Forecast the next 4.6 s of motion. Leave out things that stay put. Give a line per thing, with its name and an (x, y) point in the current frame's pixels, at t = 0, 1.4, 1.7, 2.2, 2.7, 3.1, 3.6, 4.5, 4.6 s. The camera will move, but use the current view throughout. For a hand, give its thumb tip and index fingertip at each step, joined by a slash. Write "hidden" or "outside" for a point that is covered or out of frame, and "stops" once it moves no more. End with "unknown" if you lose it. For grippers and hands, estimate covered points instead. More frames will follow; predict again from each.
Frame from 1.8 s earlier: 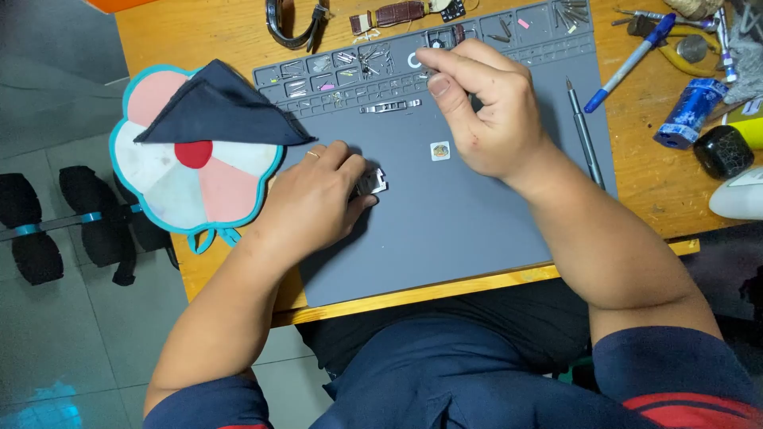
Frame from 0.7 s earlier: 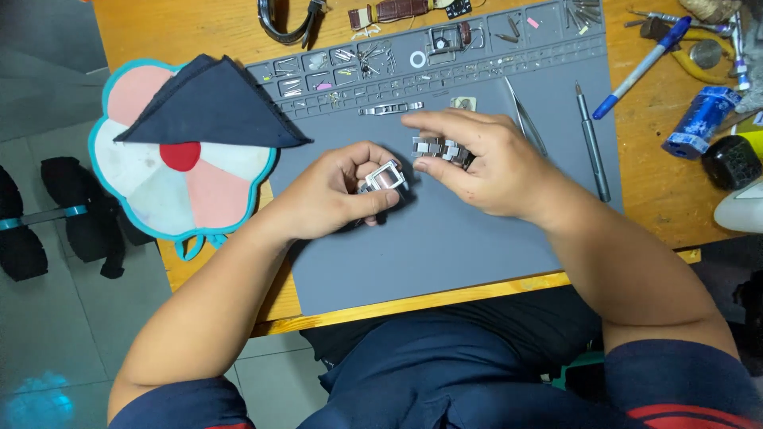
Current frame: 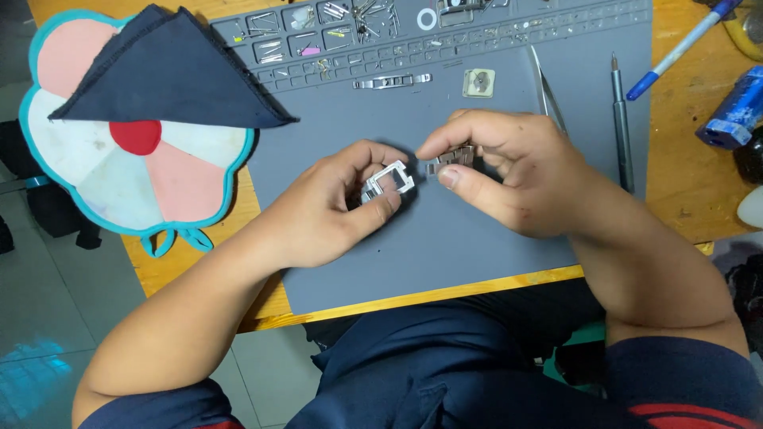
rectangular watch case with attached metal band half: (387, 182) (407, 198) (422, 172) (385, 185) (358, 187) (356, 174) (354, 159) (346, 149) (348, 148)
separate metal link watch band half: (452, 160) (447, 181) (485, 162) (444, 186) (443, 186) (410, 181) (423, 168) (399, 174) (399, 175)
steel tweezers: (546, 93) (546, 93) (546, 93) (546, 93) (546, 93) (546, 93) (546, 93) (449, 95) (445, 106)
left hand: (395, 196)/(405, 171) (405, 201)/(415, 159) (442, 299)/(445, 266) (387, 199)/(408, 145) (387, 197)/(381, 130) (402, 191)/(384, 119) (399, 173)/(392, 119) (387, 172)/(382, 109) (390, 171)/(386, 110)
right hand: (443, 171)/(422, 156) (417, 175)/(416, 184) (448, 152)/(445, 162) (421, 189)/(410, 176) (427, 186)/(442, 168) (416, 180)/(423, 178) (456, 142)/(437, 126) (422, 119)/(435, 100) (427, 121)/(439, 99)

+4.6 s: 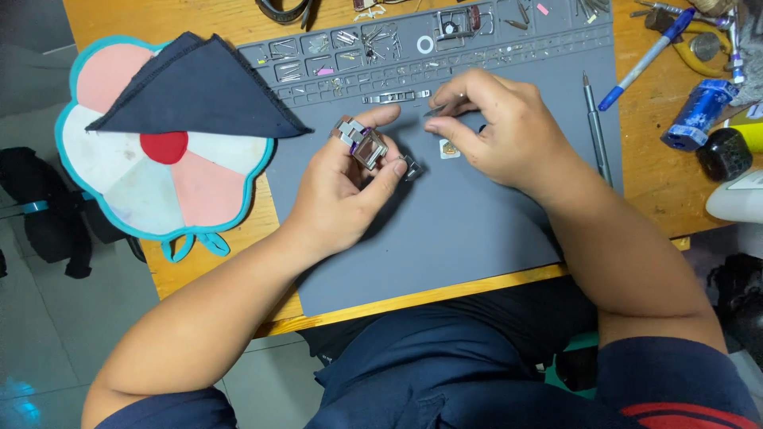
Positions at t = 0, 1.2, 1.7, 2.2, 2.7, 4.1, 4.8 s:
separate metal link watch band half: (409, 167) (409, 164) (406, 167) (410, 168) (413, 170) (411, 176) (416, 198)
steel tweezers: (446, 108) (441, 96) (463, 89) (457, 96) (456, 97) (432, 97) (432, 97)
left hand: (401, 163)/(396, 111) (401, 159)/(395, 113) (400, 158)/(392, 110) (406, 157)/(396, 111) (409, 161)/(402, 114) (407, 162)/(401, 120) (412, 190)/(408, 136)
right hand: (430, 122)/(440, 102) (421, 99)/(434, 93) (435, 105)/(451, 94) (432, 110)/(448, 103) (432, 112)/(447, 105) (423, 165)/(411, 150) (429, 184)/(416, 179)

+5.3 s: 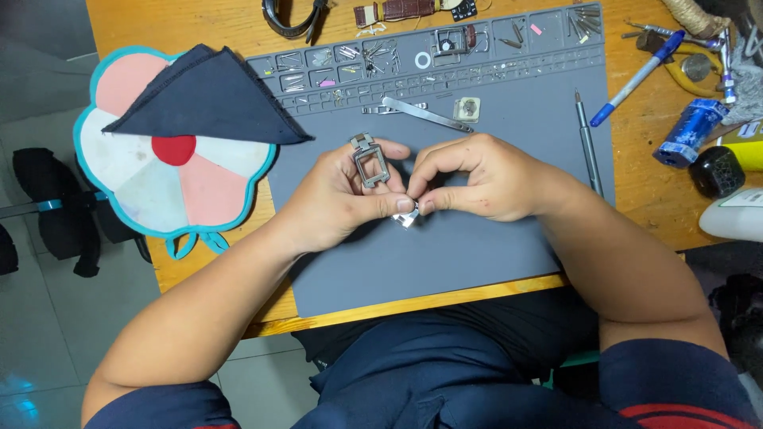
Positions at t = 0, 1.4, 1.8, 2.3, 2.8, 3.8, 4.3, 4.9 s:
rectangular watch case with attached metal band half: (370, 163) (372, 166) (350, 152) (343, 149) (359, 155) (378, 147) (380, 150) (383, 154)
separate metal link watch band half: (407, 214) (409, 206) (401, 182) (396, 164) (406, 165) (421, 160) (417, 164) (413, 167)
left hand: (408, 206)/(405, 156) (419, 204)/(418, 162) (397, 178)/(385, 140) (393, 163)/(376, 133) (346, 144)/(387, 135) (367, 153)/(384, 124) (376, 165)/(382, 126) (381, 170)/(390, 134)
right hand: (416, 206)/(411, 200) (415, 190)/(410, 193) (419, 161)/(405, 144) (403, 162)/(397, 146) (415, 155)/(407, 148) (424, 147)/(414, 135) (419, 155)/(418, 149) (420, 161)/(418, 153)

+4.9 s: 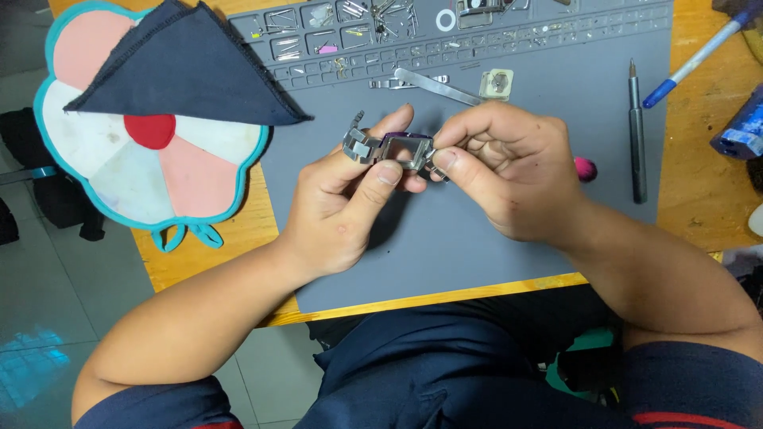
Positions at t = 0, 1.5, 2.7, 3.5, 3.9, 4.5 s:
rectangular watch case with attached metal band half: (396, 149) (401, 165) (386, 133) (343, 137) (332, 139) (378, 174)
separate metal link watch band half: (432, 164) (441, 167) (451, 143) hidden hidden hidden
left hand: (393, 170)/(406, 122) (399, 181)/(404, 129) (381, 150)/(398, 131) (345, 145)/(363, 109) (335, 154)/(365, 119) (396, 195)/(426, 172)
right hand: (440, 157)/(439, 147) (450, 160)/(449, 160) (460, 131)/(470, 119) (409, 144)/(419, 153) (402, 163)/(407, 168) (417, 128)/(425, 137)

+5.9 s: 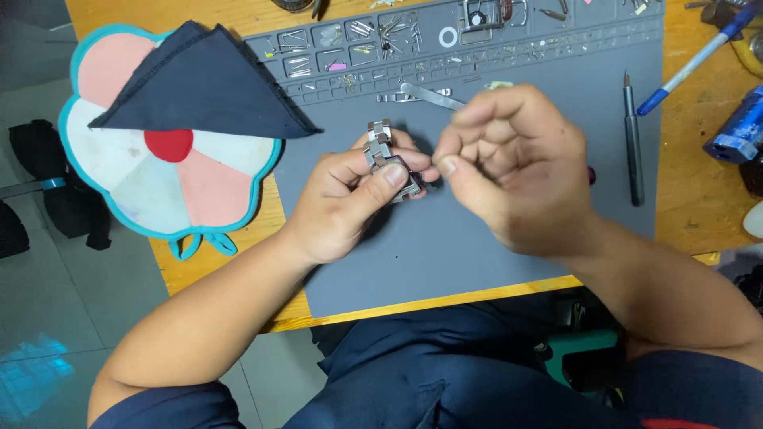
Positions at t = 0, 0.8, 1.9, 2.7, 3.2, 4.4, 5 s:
separate metal link watch band half: hidden (412, 139) (415, 159) (426, 162) (422, 150) stops
left hand: (399, 172)/(430, 164) (397, 161)/(425, 156) (410, 182)/(413, 195) (414, 182)/(431, 176) (408, 172)/(428, 168) (413, 175)/(432, 164) (414, 179)/(431, 161)
right hand: (445, 161)/(461, 125) (445, 135)/(441, 151) (436, 153)/(419, 162) (441, 148)/(432, 154) (446, 145)/(443, 140) (442, 153)/(438, 146) (440, 154)/(438, 150)

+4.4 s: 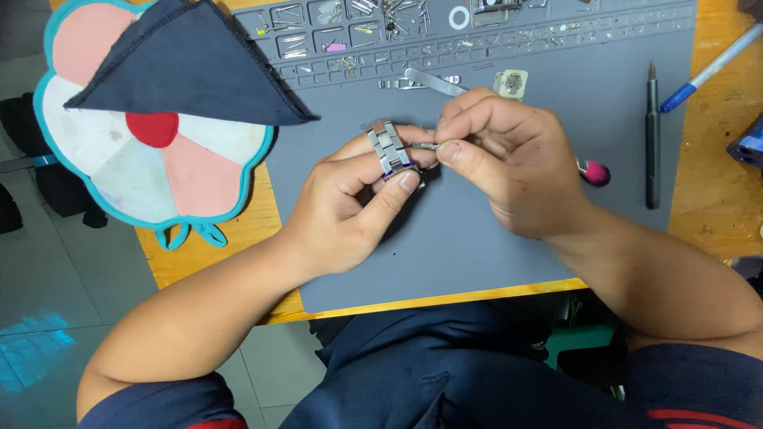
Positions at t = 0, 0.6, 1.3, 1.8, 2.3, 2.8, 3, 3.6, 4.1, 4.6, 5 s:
left hand: (413, 174)/(435, 161) (414, 178)/(434, 158) (412, 178)/(433, 161) (413, 177)/(438, 163) (410, 179)/(433, 169) (410, 179)/(434, 170) (410, 182)/(434, 167) (409, 184)/(436, 161) (399, 171)/(423, 150) stops
right hand: (446, 148)/(443, 141) (443, 149)/(442, 144) (442, 149)/(441, 144) (436, 160)/(443, 151) (443, 154)/(441, 151) (443, 150)/(443, 152) (440, 151)/(444, 151) (440, 147)/(442, 144) (445, 142)/(427, 129) (437, 147)/(429, 125) (433, 148)/(431, 114)

